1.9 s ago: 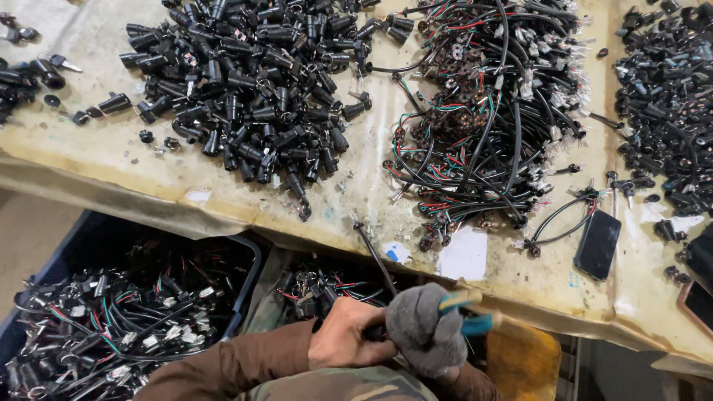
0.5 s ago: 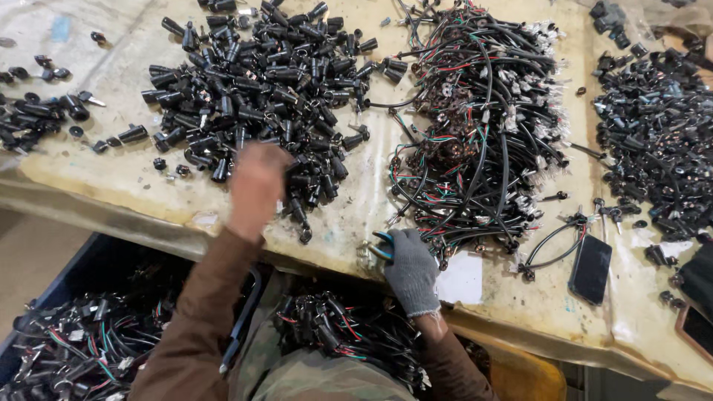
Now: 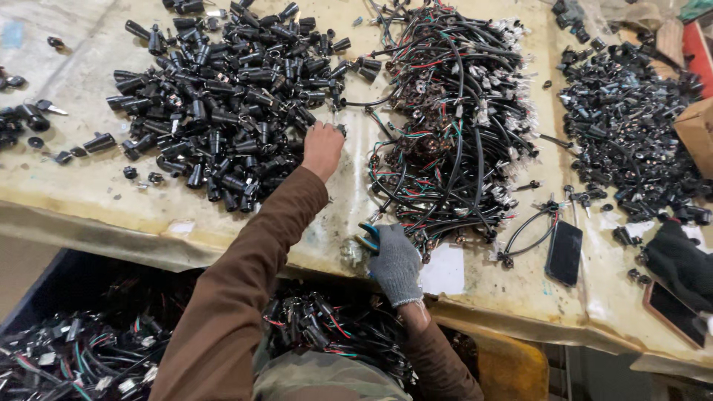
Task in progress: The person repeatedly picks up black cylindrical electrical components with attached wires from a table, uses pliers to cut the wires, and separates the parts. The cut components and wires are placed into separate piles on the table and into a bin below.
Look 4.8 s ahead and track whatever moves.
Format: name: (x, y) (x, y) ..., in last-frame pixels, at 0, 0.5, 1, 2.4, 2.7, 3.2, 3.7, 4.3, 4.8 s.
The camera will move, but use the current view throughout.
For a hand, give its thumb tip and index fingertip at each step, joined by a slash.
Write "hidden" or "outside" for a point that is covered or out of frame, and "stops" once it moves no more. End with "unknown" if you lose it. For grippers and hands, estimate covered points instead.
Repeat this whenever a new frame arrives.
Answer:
blue-handled pliers: (369, 238) (379, 255) (451, 302) (456, 325) (430, 278) (367, 170) (400, 166) (382, 239) (366, 239)
black lock cylinder: (333, 133) (316, 196) (347, 282) (365, 352) (366, 323) hidden hidden hidden hidden
black cable with connector: hidden hidden (403, 271) (389, 278) (384, 263) hidden hidden hidden hidden
black lock cylinder: hidden hidden hidden hidden hidden hidden (317, 168) (319, 202) (314, 260)
black cable with connector: hidden hidden hidden hidden hidden hidden hidden (443, 178) (407, 188)
left hand: (335, 143)/(337, 141) (344, 213)/(318, 194) (368, 301)/(369, 283) (376, 370)/(378, 347) (367, 355)/(370, 333) (320, 361)/(342, 332) (312, 173)/(327, 164) (320, 218)/(327, 197) (310, 258)/(322, 262)
right hand: (374, 258)/(376, 232) (363, 253)/(375, 247) (390, 284)/(404, 278) (449, 337)/(417, 340) (413, 287)/(403, 303) (370, 176)/(378, 170) (385, 163)/(400, 162) (384, 230)/(390, 219) (366, 251)/(371, 233)

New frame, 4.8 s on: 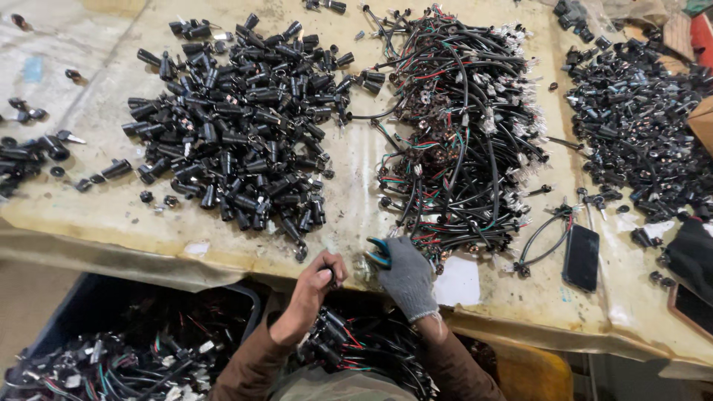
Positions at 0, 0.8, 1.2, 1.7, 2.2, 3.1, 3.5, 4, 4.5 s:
blue-handled pliers: (379, 253) (381, 257) (382, 258) (421, 332) (499, 350) (404, 229) (521, 225) (376, 264) (381, 264)
black lock cylinder: (330, 276) (346, 276) (366, 285) (383, 337) (404, 378) (342, 329) hidden hidden hidden
black cable with connector: (417, 200) (417, 207) (412, 214) (366, 279) (409, 299) (389, 354) hidden hidden hidden
black cable with connector: hidden hidden hidden hidden hidden hidden (496, 171) (415, 207) (412, 205)
left hand: (326, 275)/(337, 278) (345, 274)/(355, 268) (380, 297)/(388, 286) (387, 369)/(385, 345) (413, 393)/(420, 358) (345, 398)/(359, 370) (337, 244)/(325, 230) (346, 230)/(335, 215) (340, 211)/(340, 193)
right hand: (380, 265)/(384, 246) (381, 268)/(385, 250) (374, 268)/(389, 256) (396, 348)/(393, 333) (524, 367)/(476, 362) (418, 233)/(418, 223) (492, 209)/(485, 211) (384, 280)/(380, 255) (382, 275)/(390, 260)

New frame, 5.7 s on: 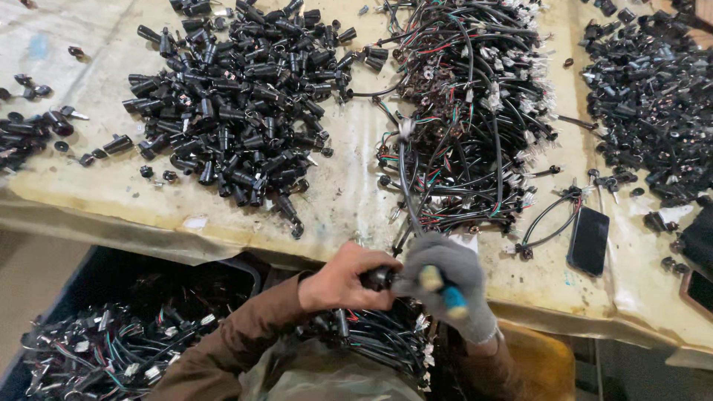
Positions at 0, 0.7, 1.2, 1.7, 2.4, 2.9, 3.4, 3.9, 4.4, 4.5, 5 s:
blue-handled pliers: (443, 292) (409, 299) (476, 306) (477, 262) (526, 190) (371, 236) (377, 230) (397, 283) (444, 288) (455, 297) (432, 245)
black lock cylinder: (378, 278) (368, 313) (390, 345) (371, 277) (336, 239) hidden hidden hidden hidden hidden hidden
black cable with connector: (405, 189) (357, 244) (353, 266) (376, 225) (345, 208) (345, 208) (345, 208) (345, 208) (345, 208) (345, 208) (332, 181)
black lock cylinder: hidden hidden hidden hidden (320, 201) (335, 229) (350, 256) (363, 290) (376, 325) (372, 325) (337, 251)
black cable with connector: hidden hidden hidden hidden (496, 146) (419, 183) (420, 186) (345, 241) (367, 253) (366, 252) (356, 220)
left hand: (387, 296)/(394, 269) (379, 334)/(378, 315) (397, 360)/(398, 332) (385, 287)/(389, 274) (334, 206)/(315, 186) (344, 230)/(325, 214) (372, 272)/(369, 256) (372, 307)/(371, 291) (384, 341)/(382, 318) (382, 341)/(383, 315) (346, 257)/(340, 234)
right hand: (401, 286)/(415, 270) (376, 309)/(383, 291) (501, 323)/(456, 327) (452, 245)/(442, 256) (502, 175)/(498, 188) (380, 244)/(380, 228) (369, 238)/(380, 226) (367, 289)/(371, 277) (465, 298)/(428, 308) (446, 307)/(420, 318) (412, 232)/(411, 237)

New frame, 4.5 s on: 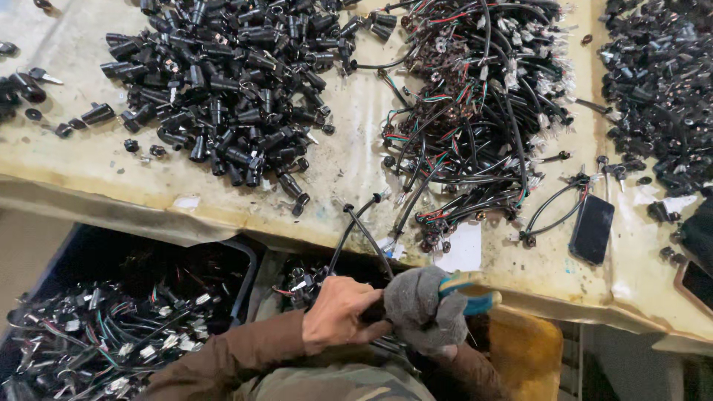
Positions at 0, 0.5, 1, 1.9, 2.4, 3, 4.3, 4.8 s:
blue-handled pliers: (468, 294) (441, 232) (437, 149) (383, 240) (383, 227) (410, 291) (469, 167) (575, 219)
black cable with connector: (348, 231) (342, 168) (323, 159) hidden hidden hidden hidden hidden
black lock cylinder: (374, 312) (338, 233) (317, 213) hidden hidden hidden hidden hidden
black cable with connector: (371, 238) (359, 200) (348, 182) hidden hidden hidden hidden hidden
black lock cylinder: (290, 185) (290, 185) (290, 185) (290, 185) (327, 195) (375, 289) (355, 354) hidden
black cable with connector: hidden hidden hidden (417, 193) (420, 192) (359, 197) (448, 349) (418, 319)
left hand: (384, 328)/(386, 302) (347, 239)/(341, 215) (334, 208)/(328, 193) (312, 240)/(339, 218) (331, 208)/(329, 184) (384, 310)/(381, 289) (346, 376)/(371, 376) (300, 195)/(317, 167)
right hand: (459, 306)/(428, 312) (420, 218)/(418, 222) (432, 157)/(442, 146) (376, 245)/(387, 230) (380, 244)/(387, 222) (396, 304)/(393, 286) (447, 169)/(471, 185) (538, 168)/(553, 186)

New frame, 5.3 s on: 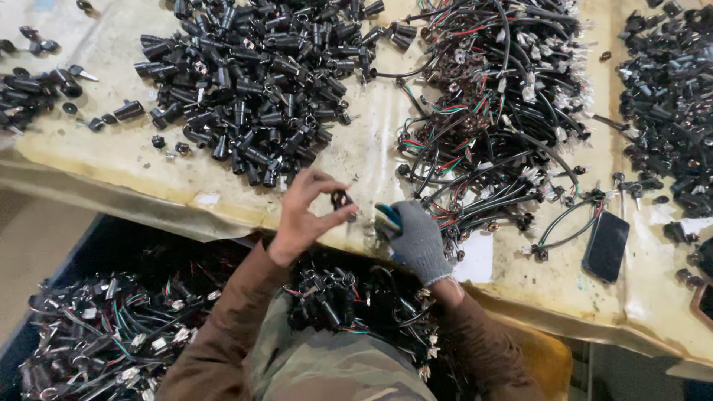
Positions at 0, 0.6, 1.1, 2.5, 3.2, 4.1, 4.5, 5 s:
blue-handled pliers: (387, 218) (403, 235) (443, 298) (486, 322) (453, 200) (383, 223) (388, 221) (494, 294)
black lock cylinder: (342, 203) (369, 259) (388, 307) (396, 341) (344, 345) hidden hidden hidden
black cable with connector: (443, 189) (444, 199) (386, 233) (424, 261) (407, 358) hidden hidden hidden
black lock cylinder: hidden hidden hidden hidden hidden (291, 156) (343, 184) (385, 271)
black cable with connector: hidden hidden hidden hidden hidden (430, 167) (421, 172) (425, 183)
left hand: (354, 214)/(344, 191) (390, 282)/(384, 263) (392, 325)/(384, 304) (402, 357)/(403, 334) (349, 367)/(375, 358) (302, 155)/(292, 141) (348, 189)/(344, 169) (401, 293)/(406, 268)
right hand: (381, 230)/(395, 219) (389, 243)/(401, 231) (413, 307)/(412, 297) (501, 348)/(461, 335) (429, 205)/(442, 206) (389, 232)/(389, 211) (394, 230)/(396, 214) (431, 274)/(450, 265)

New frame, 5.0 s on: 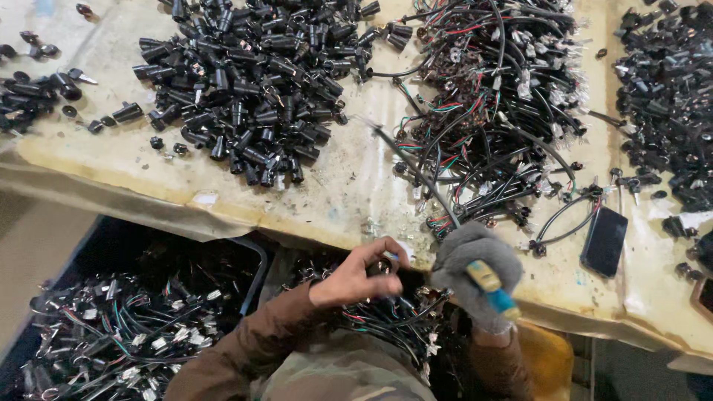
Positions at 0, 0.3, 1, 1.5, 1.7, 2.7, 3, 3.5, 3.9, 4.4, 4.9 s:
blue-handled pliers: (491, 290) (405, 269) (475, 318) (424, 222) (460, 192) (386, 216) (454, 271) (426, 266) (485, 297) (497, 232) (491, 164)
black lock cylinder: (382, 267) (371, 278) (386, 330) (371, 307) (368, 304) hidden hidden hidden hidden hidden hidden
black cable with connector: (421, 178) (351, 222) (385, 258) (418, 317) (419, 316) hidden hidden hidden hidden hidden hidden
black lock cylinder: hidden hidden hidden hidden hidden (362, 218) (370, 256) (376, 267) (391, 313) (361, 309) hidden
black cable with connector: hidden hidden hidden hidden hidden (425, 169) (431, 185) (398, 211) (411, 242) (410, 336) hidden
left hand: (399, 289)/(404, 264) (381, 298)/(376, 281) (405, 343)/(405, 323) (356, 348)/(380, 330) (352, 345)/(379, 320) (364, 231)/(373, 211) (388, 276)/(388, 257) (387, 285)/(379, 264) (405, 328)/(400, 306) (348, 344)/(376, 332) (330, 140)/(318, 110)
right hand: (428, 270)/(447, 261) (377, 285)/(383, 268) (463, 323)/(437, 326) (429, 230)/(437, 220) (452, 181)/(458, 179) (389, 224)/(394, 206) (395, 259)/(412, 245) (391, 265)/(406, 257) (473, 307)/(446, 308) (459, 236)/(471, 226) (467, 159)/(475, 160)

